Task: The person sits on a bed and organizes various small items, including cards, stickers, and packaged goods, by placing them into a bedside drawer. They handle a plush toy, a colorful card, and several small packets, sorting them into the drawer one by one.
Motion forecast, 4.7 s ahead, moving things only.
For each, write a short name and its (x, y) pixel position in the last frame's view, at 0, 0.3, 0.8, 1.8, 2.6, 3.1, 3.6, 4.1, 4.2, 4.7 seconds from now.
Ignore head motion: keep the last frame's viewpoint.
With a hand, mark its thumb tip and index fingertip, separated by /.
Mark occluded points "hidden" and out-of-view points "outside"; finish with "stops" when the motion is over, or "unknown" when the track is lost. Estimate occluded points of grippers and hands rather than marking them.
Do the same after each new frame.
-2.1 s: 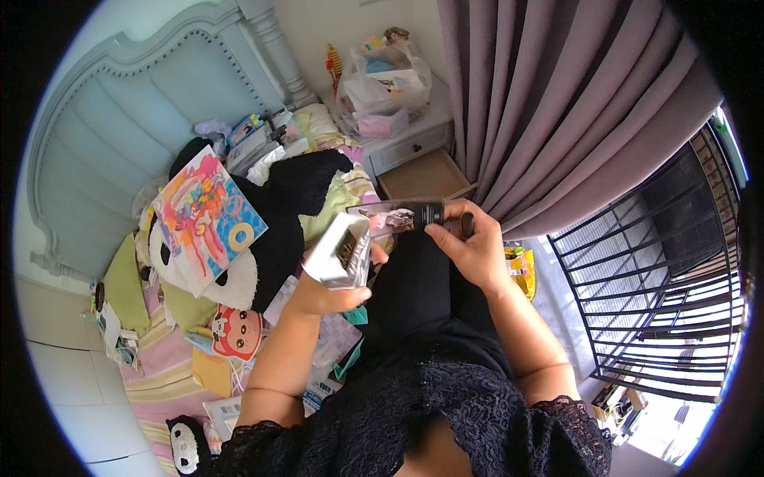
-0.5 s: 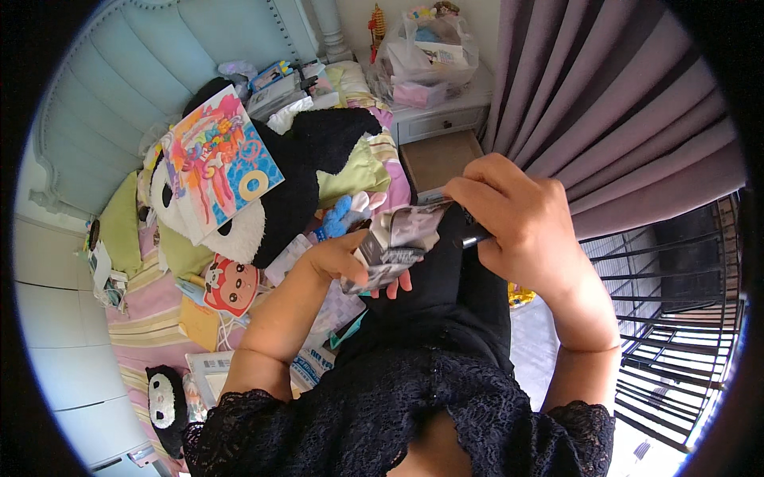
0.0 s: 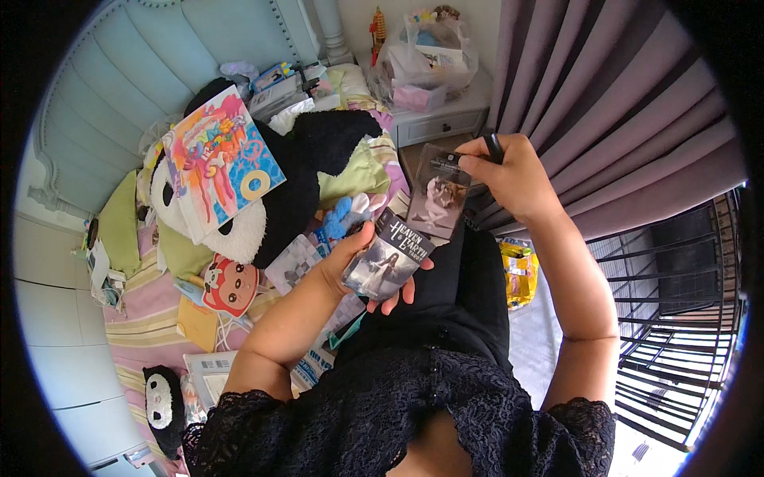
Heaven & Earth tarot box: (387, 259) (389, 256) (392, 263) (386, 270) (404, 227) (429, 206) (417, 193) (457, 29) (436, 58) (435, 78)
dark illustrated tarot card: (438, 193) (431, 189) (433, 198) (422, 211) hidden hidden hidden hidden hidden hidden
lip gloss tube with black cap: (493, 149) (497, 162) (501, 172) (487, 179) (480, 183) (483, 186) (456, 194) (476, 33) (471, 37) (452, 54)
left hand: (363, 219)/(427, 262) (364, 214)/(431, 258) (361, 223)/(434, 265) (356, 245)/(427, 268) (376, 210)/(433, 216) (422, 227)/(420, 210) (410, 208)/(410, 202) (405, 188)/(407, 192) (406, 195)/(408, 198) (412, 176)/(412, 177)
right hand: (462, 162)/(457, 158) (458, 171)/(454, 168) (464, 179)/(456, 176) (449, 194)/(442, 185) (449, 182)/(444, 182) (450, 189)/(456, 199) (425, 201)/(430, 203) (471, 38)/(472, 35) (456, 55)/(452, 51) (443, 57)/(447, 56)

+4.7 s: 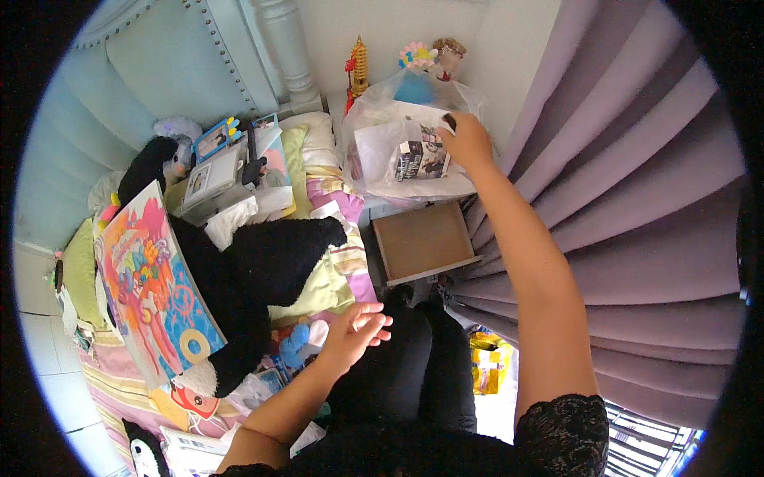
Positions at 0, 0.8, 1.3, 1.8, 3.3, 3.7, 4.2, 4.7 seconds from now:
lip gloss tube with black cap: (450, 123) (389, 333) (373, 369) (325, 388) hidden hidden hidden hidden
colorful pony picture book: (155, 290) (155, 290) (155, 290) (155, 290) (368, 393) (442, 265) (428, 240) (421, 250)
left hand: (379, 317)/(380, 307) (370, 361)/(374, 340) (349, 382)/(337, 378) (312, 397)/(309, 392) (305, 412)/(309, 399) (380, 281)/(372, 278) (381, 296)/(380, 296) (382, 305)/(378, 300)
right hand: (438, 128)/(443, 124) (427, 305)/(392, 312) (427, 350)/(405, 334) (381, 364)/(378, 364) (423, 400)/(407, 377) (448, 274)/(454, 270) (427, 249)/(434, 248) (416, 245)/(414, 244)

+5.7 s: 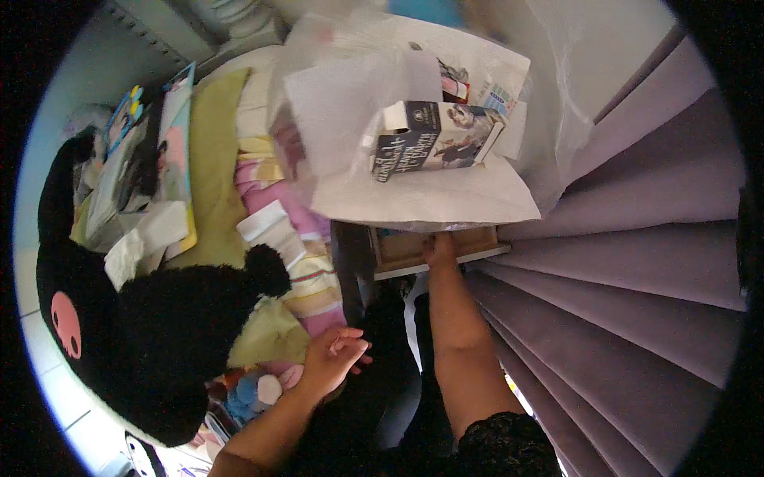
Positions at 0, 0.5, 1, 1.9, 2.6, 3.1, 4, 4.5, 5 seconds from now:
clear photo binder: (117, 179) (117, 179) (117, 179) (117, 179) (138, 176) (115, 185) (203, 458) (254, 408) (113, 110)
left hand: (364, 345)/(360, 333) (381, 431)/(375, 405) (208, 453)/(190, 445) (71, 380)/(79, 356) (122, 177)/(132, 179) (94, 198)/(89, 189) outside/(134, 422) (219, 454)/(188, 408) (93, 127)/(101, 124)
right hand: (435, 226)/(433, 217) (373, 317)/(375, 289) (300, 419)/(296, 386) (364, 457)/(365, 424) (393, 430)/(396, 403) (412, 445)/(417, 419) outside/(345, 473) (308, 472)/(336, 405) (424, 427)/(428, 388)

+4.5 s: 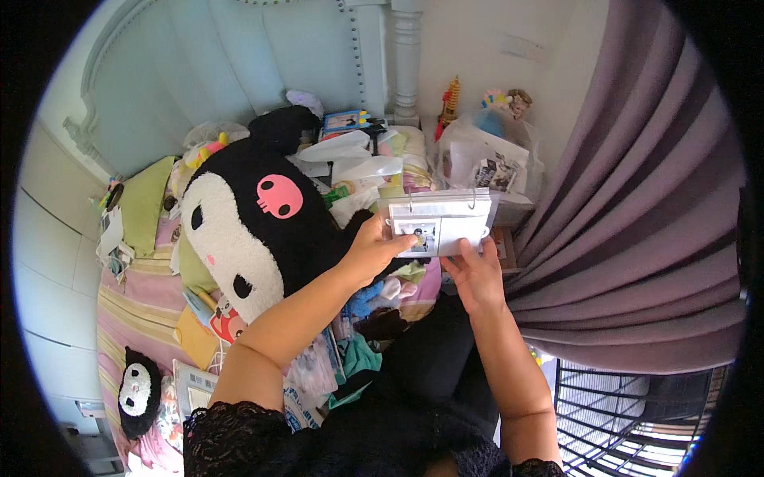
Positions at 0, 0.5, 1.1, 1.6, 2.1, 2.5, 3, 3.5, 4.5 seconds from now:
large black and white Kuromi plush: (260, 233) (260, 233) (260, 233) (260, 233) (260, 233) (260, 233) (271, 246) (119, 211) (124, 317)
clear photo binder: (439, 223) (334, 110) (331, 131) stops
translucent comb: hidden hidden hidden hidden hidden hidden hidden (299, 219) (267, 223)
left hand: (415, 238)/(411, 212) (316, 109)/(316, 112) (314, 152)/(296, 144) (348, 173)/(356, 166) (348, 176)/(350, 155) (345, 201)/(346, 158) (291, 291)/(306, 252) (78, 227)/(70, 212) (264, 231)/(266, 245)
right hand: (465, 240)/(472, 227) (493, 302)/(491, 290) (499, 317)/(494, 311) (499, 330)/(494, 323) (501, 325)/(495, 319) (483, 304)/(478, 299) (400, 315)/(408, 282) (455, 329)/(454, 316) (461, 335)/(461, 327)

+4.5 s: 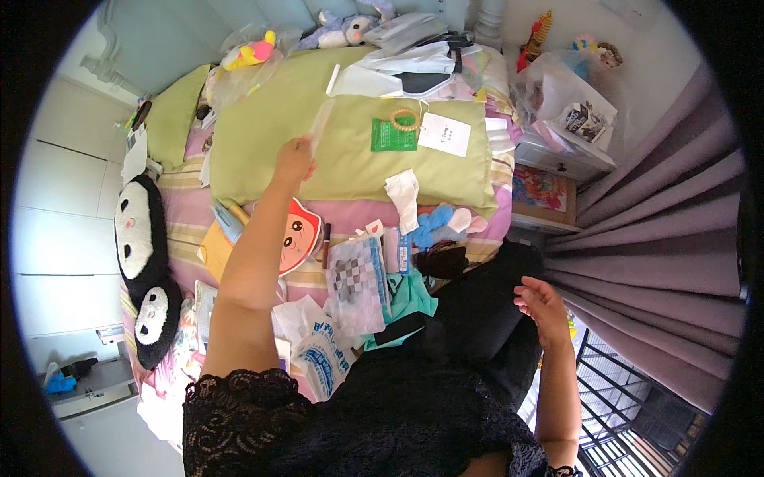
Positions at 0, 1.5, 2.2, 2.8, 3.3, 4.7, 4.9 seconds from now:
translucent comb: (320, 125) (328, 222) stops
dark drawstring pouch: (442, 260) (436, 265) (405, 313) (406, 316) (410, 298) hidden (413, 300)
checkered plastic packet: (356, 283) (352, 282) (326, 290) (296, 309) stops
teal cloth: (408, 298) (407, 324) (342, 374) stops
small white stamp cube with blue print: hidden hidden (361, 244) (361, 244) (360, 234) (445, 327) (452, 323)
left hand: (313, 137)/(314, 153) (413, 325)/(411, 304) (393, 292)/(389, 285) (365, 284)/(362, 278) (367, 240)/(353, 217) (435, 309)/(443, 284) (408, 299)/(411, 268)
right hand: (524, 290)/(523, 280) (449, 269)/(460, 245) (432, 316)/(422, 312) (414, 317)/(411, 304) (426, 304)/(427, 281) (446, 305)/(436, 294) (455, 303)/(446, 292)

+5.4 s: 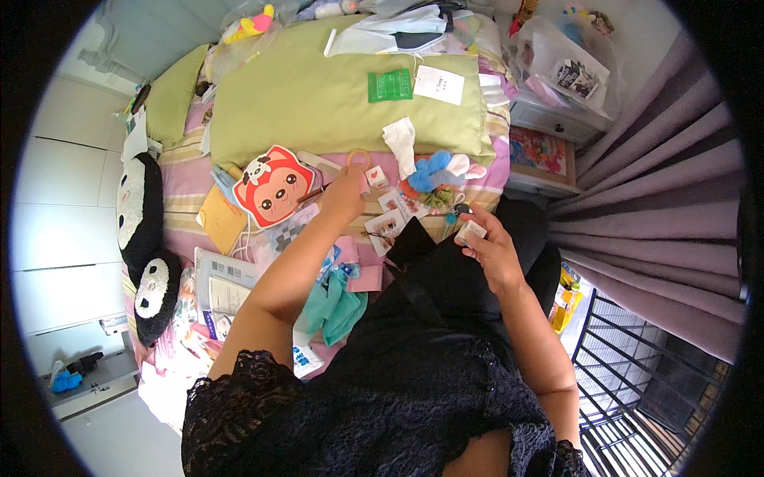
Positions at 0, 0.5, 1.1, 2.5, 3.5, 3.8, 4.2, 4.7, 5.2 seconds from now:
small white stamp cube with blue print: (470, 234) (460, 228) (468, 287) (534, 299) (615, 134) (636, 160) (601, 160) (564, 149) (549, 171)
small white stamp cube with red print: (376, 178) (400, 196) (445, 285) (521, 277) (606, 135) (631, 158) (595, 163) (565, 143) (537, 162)
small tape roll: (332, 225) (332, 225) (332, 225) hidden (528, 159) (527, 152) (525, 144) (539, 117) (534, 139)
left hand: (364, 198)/(359, 170) (397, 213)/(395, 187) (454, 293)/(454, 268) (331, 223)/(328, 203) (517, 176)/(526, 156) (516, 162)/(526, 146) (516, 158)/(526, 141) (539, 129)/(530, 103) (530, 136)/(522, 129)
right hand: (468, 235)/(472, 207) (454, 228)/(447, 214) (453, 276)/(452, 270) (520, 277)/(516, 280) (598, 121)/(599, 130) (622, 144)/(622, 152) (587, 154)/(589, 160) (547, 131)/(546, 138) (530, 142)/(530, 153)

